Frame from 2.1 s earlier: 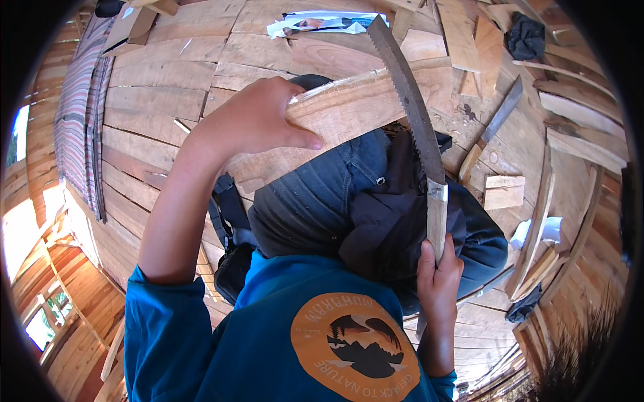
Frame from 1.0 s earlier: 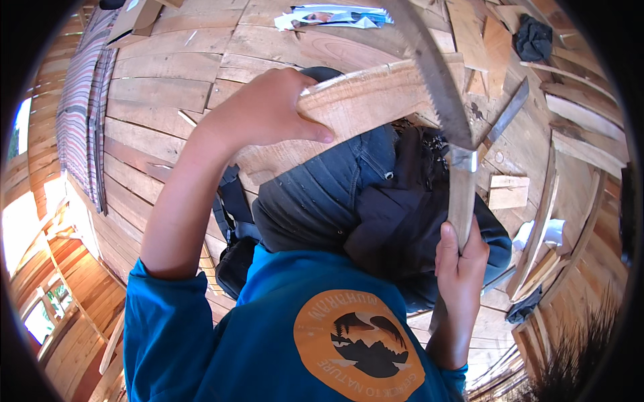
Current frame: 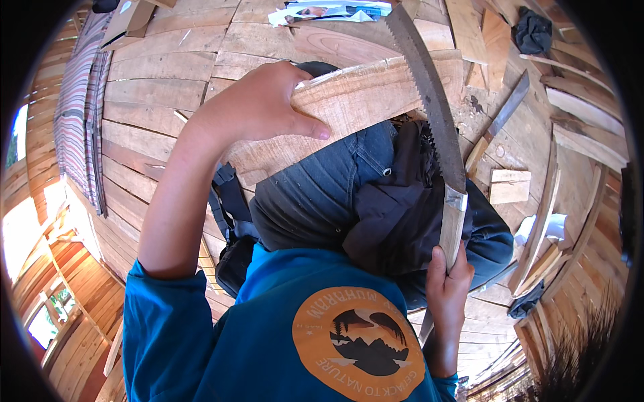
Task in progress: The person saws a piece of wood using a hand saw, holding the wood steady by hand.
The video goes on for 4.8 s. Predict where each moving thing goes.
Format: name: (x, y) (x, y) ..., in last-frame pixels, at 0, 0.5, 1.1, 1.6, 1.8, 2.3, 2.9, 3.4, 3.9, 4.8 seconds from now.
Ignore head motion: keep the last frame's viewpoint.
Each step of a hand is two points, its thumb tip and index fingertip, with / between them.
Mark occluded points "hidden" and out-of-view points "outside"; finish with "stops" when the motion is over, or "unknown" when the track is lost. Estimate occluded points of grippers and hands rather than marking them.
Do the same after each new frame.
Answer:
hand saw with wooden handle: (452, 163) (439, 178) (439, 181) (444, 139) (441, 156) (446, 170) (411, 120) (482, 153) (435, 131) (425, 146)
light wooden plank: (345, 105) (345, 104) (344, 104) (330, 102) (339, 104) (343, 106) (358, 117) (366, 110) (359, 111) (356, 116)
left hand: (325, 143)/(302, 88) (324, 135)/(307, 97) (323, 135)/(306, 95) (322, 139)/(305, 94) (322, 139)/(302, 90) (326, 140)/(305, 95) (329, 148)/(322, 105) (322, 149)/(311, 108) (290, 147)/(298, 128) (293, 152)/(310, 131)
right hand: (433, 248)/(437, 246) (431, 257)/(435, 253) (429, 260)/(434, 257) (429, 227)/(427, 233) (432, 234)/(431, 237) (438, 250)/(444, 247) (426, 219)/(430, 220) (448, 226)/(440, 216) (430, 193)/(426, 183) (429, 203)/(439, 202)

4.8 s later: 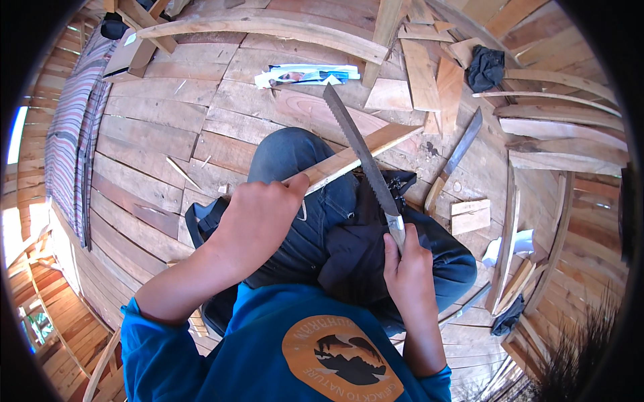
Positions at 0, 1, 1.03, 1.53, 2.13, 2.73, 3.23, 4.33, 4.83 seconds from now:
hand saw with wooden handle: (381, 191) (404, 222) (406, 224) (408, 234) (407, 232) (437, 202) (401, 229) (402, 231) (407, 232)
left hand: (277, 200)/(290, 184) (279, 194)/(290, 177) (280, 193)/(290, 176) (279, 191)/(288, 173) (279, 192)/(290, 174) (275, 193)/(286, 175) (274, 188)/(289, 164) stops
right hand: (387, 236)/(396, 235) (402, 265)/(410, 262) (403, 266)/(411, 263) (404, 273)/(411, 269) (408, 272)/(417, 268) (419, 244)/(430, 235) (402, 268)/(411, 263) stops

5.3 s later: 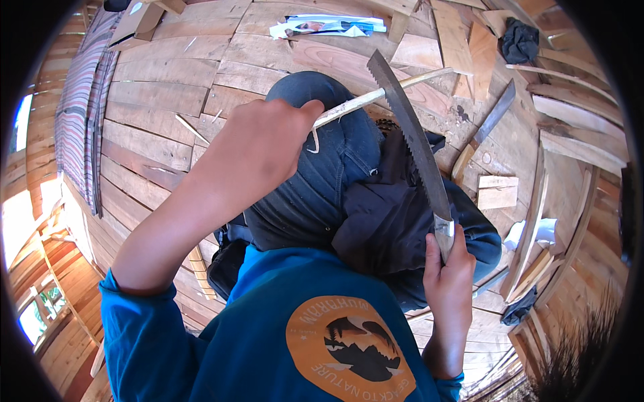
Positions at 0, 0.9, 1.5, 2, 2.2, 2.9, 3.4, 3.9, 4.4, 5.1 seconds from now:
hand saw with wooden handle: (436, 191) (437, 191) (414, 160) (407, 139) (410, 131) (417, 123) (430, 160) (423, 173) (420, 143) (428, 153)
light wooden plank: (339, 112) (338, 115) (341, 119) (349, 131) (349, 129) (352, 125) (338, 101) (336, 102) (341, 111) (323, 90)
left hand: (290, 135)/(305, 110) (286, 137)/(303, 110) (291, 145)/(308, 119) (285, 145)/(300, 127) (284, 139)/(300, 123) (304, 140)/(307, 125) (306, 130)/(305, 99) (307, 130)/(306, 99) (308, 134)/(311, 102) (279, 121)/(288, 84)
right hand: (429, 235)/(441, 229) (429, 233)/(438, 227) (415, 201)/(426, 198) (404, 187)/(411, 187) (406, 182)/(408, 187) (415, 185)/(414, 174) (427, 211)/(431, 201) (422, 217)/(427, 210) (423, 187)/(430, 187) (434, 201)/(426, 209)

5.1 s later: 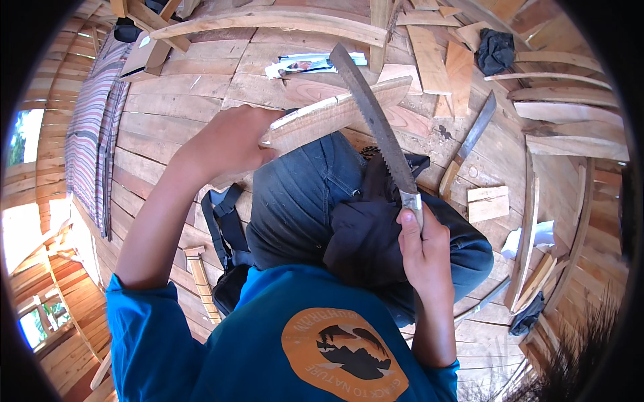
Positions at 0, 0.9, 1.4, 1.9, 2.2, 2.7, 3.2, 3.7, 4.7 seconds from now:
hand saw with wooden handle: (399, 169) (380, 170) (364, 129) (374, 145) (379, 152) (380, 155) (375, 152) (379, 135) (367, 175)
light wooden plank: (307, 125) (298, 127) (316, 138) (327, 147) (332, 151) (339, 155) (347, 160) (331, 154) (315, 140)
left hand: (272, 153)/(278, 121) (276, 156)/(280, 120) (276, 159)/(287, 135) (289, 164)/(295, 140) (292, 168)/(297, 144) (301, 176)/(304, 149) (301, 188)/(307, 159) (301, 184)/(303, 154) (279, 175)/(276, 141)
right hand: (406, 210)/(403, 219) (382, 208)/(389, 212) (369, 170)/(376, 180) (386, 182)/(375, 203) (389, 191)/(376, 209) (390, 193)/(377, 207) (388, 192)/(371, 209) (377, 183)/(383, 193) (387, 205)/(376, 232)

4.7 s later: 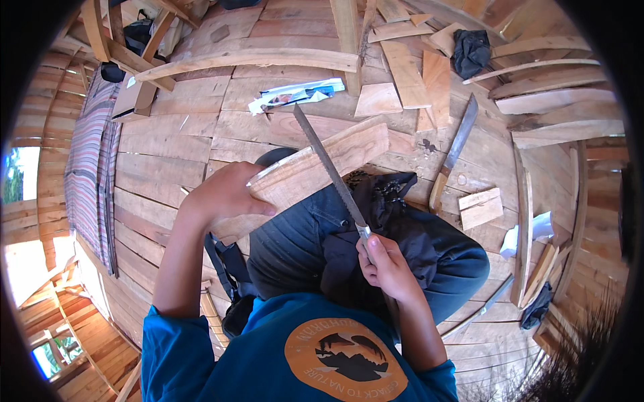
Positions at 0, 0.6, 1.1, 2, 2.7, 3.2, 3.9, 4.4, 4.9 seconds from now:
hand saw with wooden handle: (351, 206) (351, 204) (353, 205) (351, 208) (347, 202) (352, 219) (357, 214) (352, 210) (347, 202)
light wooden plank: (301, 176) (301, 175) (301, 175) (298, 176) (291, 184) stops
left hand: (270, 214)/(265, 181) (276, 215)/(271, 183) (276, 215)/(270, 180) (273, 215)/(266, 174) (267, 220)/(257, 192) (267, 220)/(258, 197) (271, 224)/(256, 188) (273, 218)/(261, 193) (273, 219)/(258, 187)
right hand: (373, 233)/(366, 258) (372, 229)/(363, 255) (372, 230)/(366, 256) (371, 231)/(365, 256) (374, 224)/(365, 257) (369, 249)/(357, 258) (370, 249)/(373, 233) (362, 242)/(367, 228) (357, 235)/(363, 223)

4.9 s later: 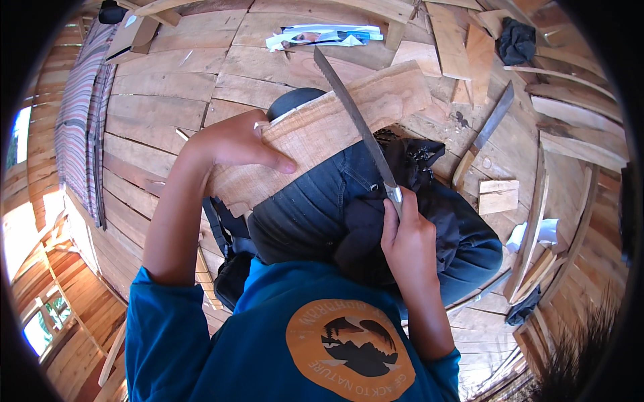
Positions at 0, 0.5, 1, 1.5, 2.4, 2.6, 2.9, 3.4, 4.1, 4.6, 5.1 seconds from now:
hand saw with wooden handle: (381, 165) (387, 173) (383, 169) (377, 156) (388, 182) (395, 210) (400, 218) (393, 202) (382, 193) (391, 195) (393, 186)
left hand: (291, 174)/(272, 132) (292, 175)/(270, 132) (290, 172)/(271, 128) (291, 177)/(274, 132) (291, 172)/(270, 129) (295, 174)/(272, 128) (293, 173)/(271, 128) (293, 175)/(274, 134) (320, 216)/(335, 152) (335, 198)/(340, 146) (337, 192)/(342, 140)
right hand: (387, 205)/(396, 192) (390, 210)/(399, 199) (386, 209)/(395, 198) (380, 201)/(389, 191) (388, 221)/(397, 210) (391, 240)/(401, 229) (394, 247)/(403, 237) (389, 235)/(398, 225) (381, 228)/(389, 219) (391, 231)/(400, 219) (393, 229)/(401, 219)

